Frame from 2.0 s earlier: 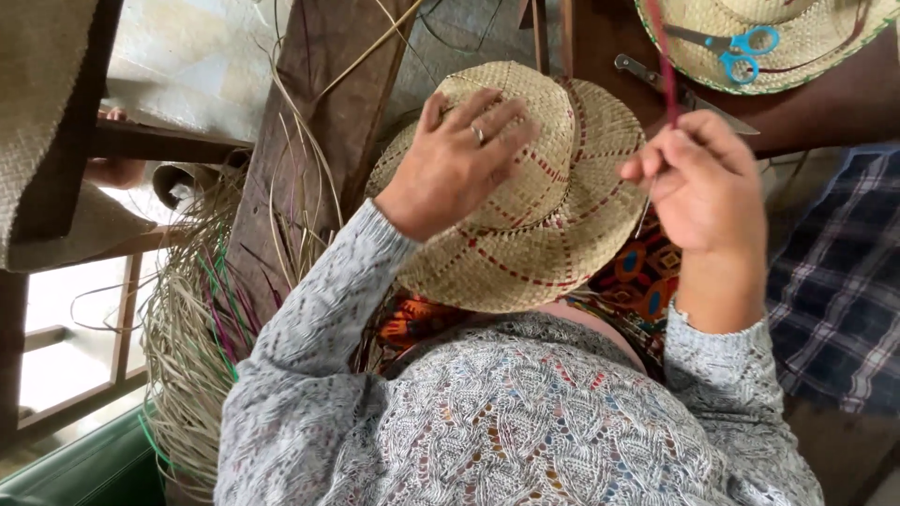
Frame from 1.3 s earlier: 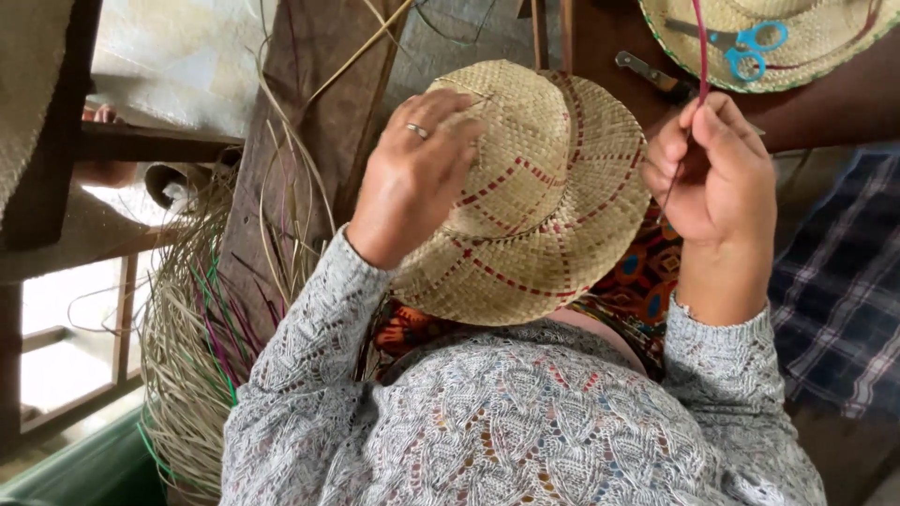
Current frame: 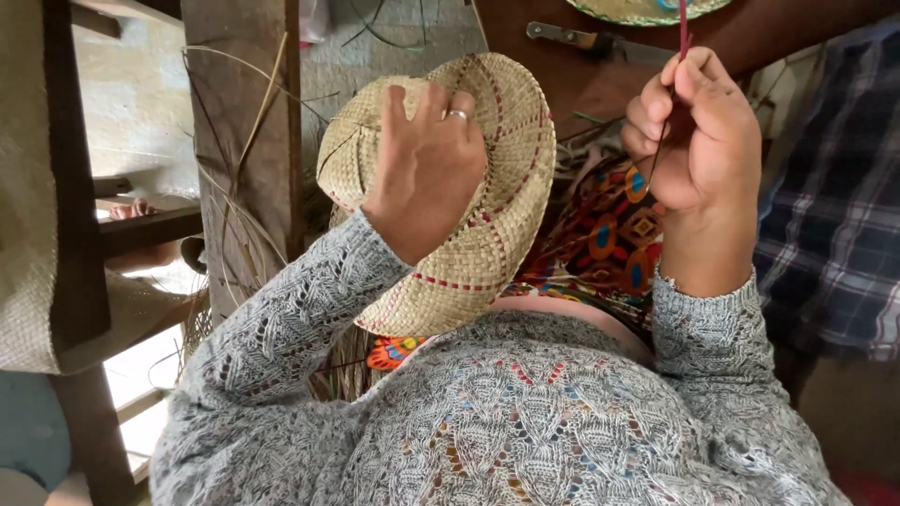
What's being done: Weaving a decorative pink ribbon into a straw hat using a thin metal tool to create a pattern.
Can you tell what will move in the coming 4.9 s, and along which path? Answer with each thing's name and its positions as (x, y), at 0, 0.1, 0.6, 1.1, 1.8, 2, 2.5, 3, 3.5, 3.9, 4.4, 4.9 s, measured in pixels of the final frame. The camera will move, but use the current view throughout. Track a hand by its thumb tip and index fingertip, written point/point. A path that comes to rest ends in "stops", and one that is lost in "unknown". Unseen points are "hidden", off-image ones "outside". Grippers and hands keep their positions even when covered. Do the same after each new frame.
straw hat with red dashed pattern: (450, 194) (449, 194) (445, 198) (416, 225) (330, 258) (330, 258) (330, 258) (330, 258) (416, 219) (410, 217) (359, 235) (410, 239)
pink ribbon strip: (683, 28) (694, 30) (591, 16) (481, 55) (484, 58) (467, 49) (515, 55) (499, 41) (548, 23) (543, 25) (604, 14) (492, 76)
thin metal needle: (655, 157) (662, 156) (581, 172) (523, 183) (518, 201) (503, 194) hidden hidden hidden hidden (614, 136) (562, 173)
left hand: (450, 165)/(450, 141) (466, 155)/(455, 147) (444, 148)/(448, 122) (433, 166)/(428, 146) (312, 325)/(336, 321) (287, 330)/(309, 353) (285, 211)/(276, 213) (317, 165)/(312, 168) (374, 85)/(366, 115) (347, 103)/(350, 113) (315, 223)/(305, 210) (422, 210)/(385, 155)
right hand: (679, 66)/(677, 84) (687, 67)/(685, 84) (589, 71)/(599, 76) (527, 134)/(528, 139) (521, 144)/(521, 149) (511, 131)/(510, 135) (575, 94)/(583, 103) (566, 90)/(572, 102) (609, 80)/(612, 96) (606, 83)/(609, 96) (617, 71)/(625, 85) (561, 131)/(570, 139)

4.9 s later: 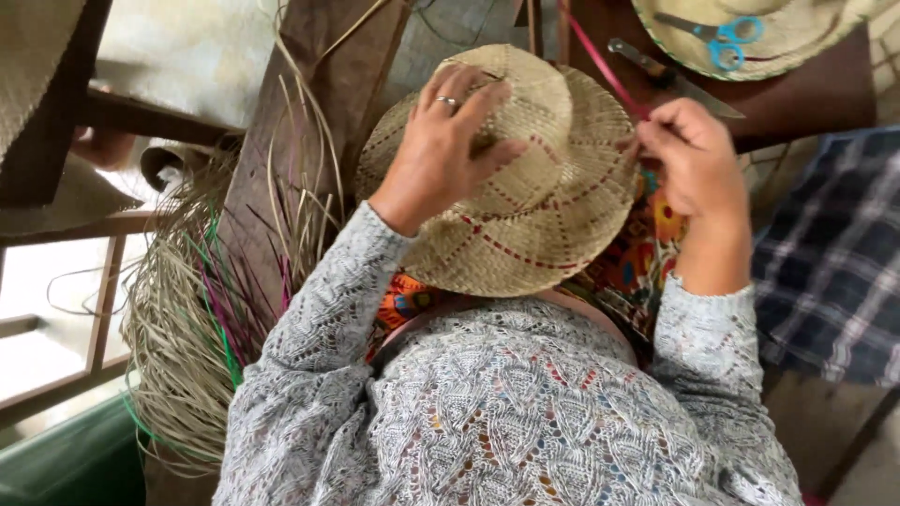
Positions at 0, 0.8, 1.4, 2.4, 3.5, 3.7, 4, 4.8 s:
straw hat with red dashed pattern: (501, 171) (521, 165) (507, 176) (523, 154) (530, 176) (528, 173) (532, 150) (509, 156)
pink ribbon strip: (598, 59) (611, 91) (629, 95) (681, 76) (646, 114) (640, 122) (645, 120) (573, 95)
thin metal needle: (629, 163) (630, 174) (643, 180) (670, 171) hidden hidden (647, 244) (609, 196)
left hand: (522, 147)/(505, 85) (514, 138)/(514, 88) (508, 128)/(510, 90) (489, 95)/(507, 68) (538, 161)/(534, 124) (517, 151)/(518, 110) (479, 97)/(497, 68) (501, 178)/(492, 130)
right hand: (641, 125)/(647, 133) (661, 139)/(660, 155) (663, 133)/(666, 147) (721, 146)/(720, 146) (683, 186)/(680, 185) (674, 188)/(671, 189) (689, 193)/(683, 201) (623, 149)/(626, 163)

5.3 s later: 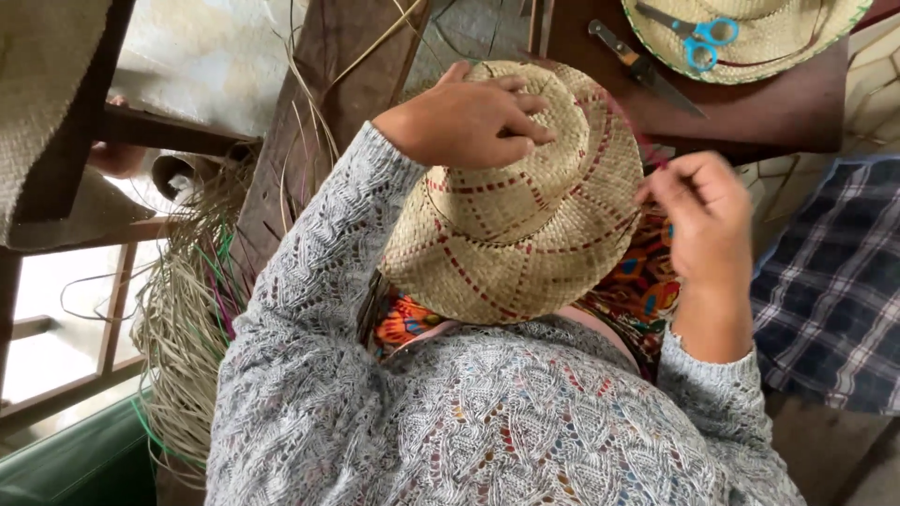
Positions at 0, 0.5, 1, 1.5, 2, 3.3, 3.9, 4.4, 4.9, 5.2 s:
straw hat with red dashed pattern: (509, 190) (512, 196) (510, 196) (521, 193) (529, 191) (526, 186) (539, 185) (539, 186) (525, 190) (525, 190)
pink ribbon strip: (624, 119) (630, 65) (631, 57) (690, 13) (781, 52) (640, 111) (691, 125) (658, 132) (625, 115) (632, 119)
thin metal needle: (629, 218) (609, 178) (622, 191) (749, 161) (724, 163) (601, 201) (617, 194) (609, 202) (616, 204) (604, 209)
left hand: (535, 143)/(555, 141) (546, 114)/(535, 121) (462, 152)/(466, 144) (517, 195)/(527, 141) (487, 144)/(499, 115) (565, 207)/(558, 164) (574, 163)/(577, 157) (561, 175)/(570, 157) (375, 270)/(373, 251) (410, 233)/(406, 213)
right hand: (656, 173)/(656, 186) (646, 133)/(645, 143) (664, 135)/(661, 147) (787, 127)/(783, 134) (766, 123)/(768, 135) (649, 164)/(645, 169) (681, 178)/(679, 189) (666, 209)/(671, 214) (666, 207)/(676, 213) (677, 216)/(687, 223)

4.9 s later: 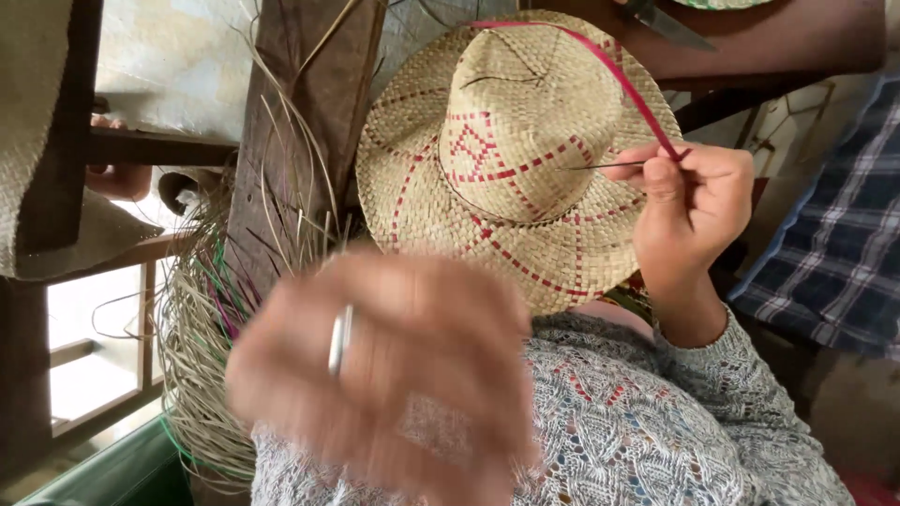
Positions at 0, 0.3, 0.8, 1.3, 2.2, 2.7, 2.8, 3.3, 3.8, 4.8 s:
pink ribbon strip: (607, 62) (618, 66) (623, 40) (604, 15) (628, 42) (649, 31) (640, 27) (612, 32) (589, 16) (566, 20)
thin metal needle: (607, 166) (597, 172) (612, 171) (587, 163) (603, 142) (582, 124) (577, 124) (567, 125) (569, 116) (560, 115)
left hand: (308, 273)/(299, 252) (352, 226)/(343, 204) (533, 190)/(558, 167) (420, 126)/(424, 97) (529, 123)/(512, 112) (517, 107)/(505, 105) (518, 108)/(505, 106) (507, 107)/(497, 111) (512, 105)/(504, 111) (515, 110)/(498, 113)
right hand: (663, 162)/(678, 168) (679, 171)/(692, 177) (670, 160)/(683, 166) (655, 136)/(678, 141) (665, 122)/(677, 125) (646, 81)/(648, 87) (642, 88)/(649, 92) (630, 98)/(652, 103) (635, 95)/(646, 97) (623, 91)/(639, 94)

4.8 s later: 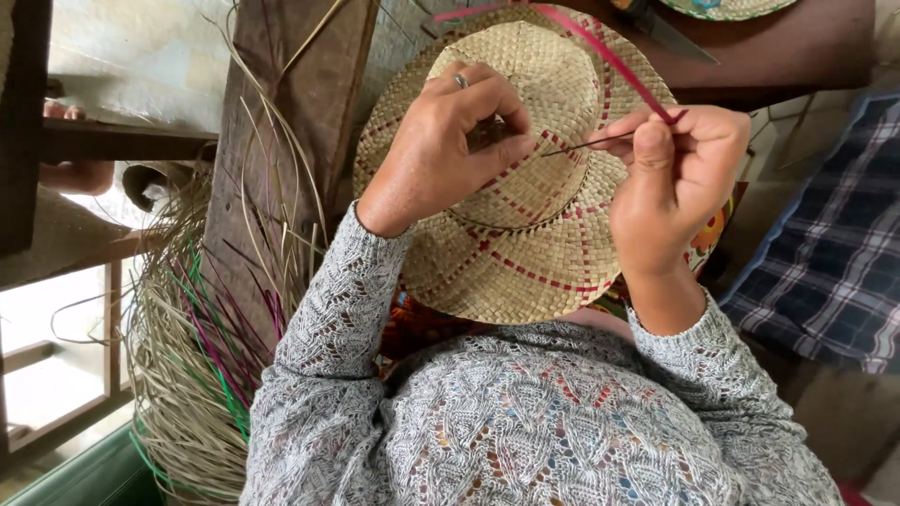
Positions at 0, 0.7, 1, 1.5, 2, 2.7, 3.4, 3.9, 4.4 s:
pink ribbon strip: (596, 45) (635, 24) (626, 0) outside (636, 18) (605, 31) (581, 44) (575, 61) (548, 96)
thin metal needle: (582, 145) (589, 134) (623, 134) (600, 142) (598, 141) (583, 147) (576, 147) (580, 156) (574, 158)
left hand: (532, 134)/(514, 138) (502, 89)/(518, 109) (544, 90)/(551, 113) (531, 107)/(531, 114) (523, 129)/(523, 124) (527, 115)/(523, 119) (530, 145)/(524, 127) (519, 141)/(518, 132) (512, 139)/(525, 130)
right hand: (655, 127)/(668, 129) (656, 95)/(663, 99) (675, 95)/(682, 102) (665, 93)/(669, 105) (671, 110)/(681, 114) (657, 123)/(676, 129) (649, 128)/(669, 134) (653, 147)/(670, 147) (638, 170)/(648, 159)

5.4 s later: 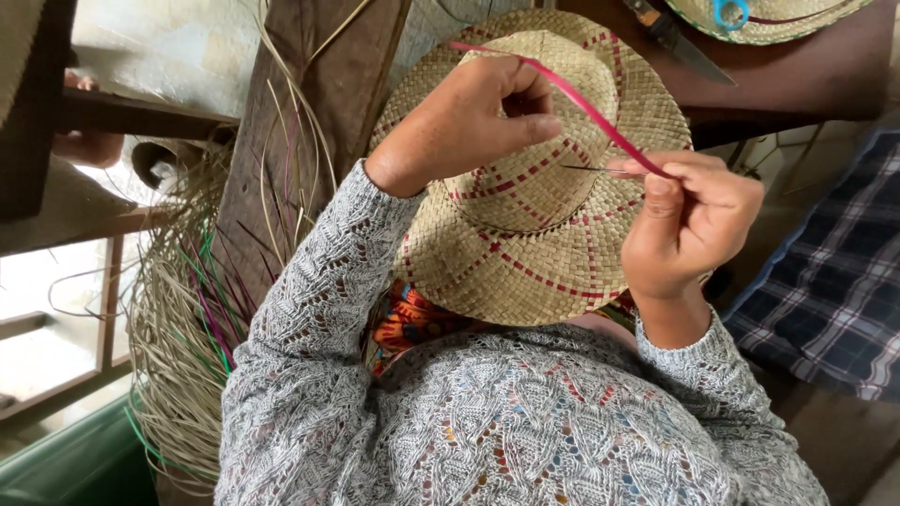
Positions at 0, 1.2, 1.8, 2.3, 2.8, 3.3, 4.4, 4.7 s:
straw hat with red dashed pattern: (529, 166) (534, 164) (543, 166) stops
pink ribbon strip: (577, 98) (587, 107) (567, 119) (572, 114) (617, 87) (599, 99) (602, 84) (589, 88)
thin metal needle: (596, 169) (603, 167) (606, 169) (603, 169) (621, 165) (615, 165) (610, 154) (602, 157)
left hand: (557, 122)/(537, 127) (562, 144)/(553, 138) (546, 134)/(547, 127) (556, 157)/(552, 135) (532, 147)/(548, 147) (549, 146)/(560, 141) stops
right hand: (665, 178)/(679, 177) (671, 181)/(682, 172) (664, 186)/(669, 179) (665, 182)/(673, 175) (692, 171)/(681, 173) (673, 176)/(671, 164) (672, 149)/(680, 138) (664, 152)/(669, 144)

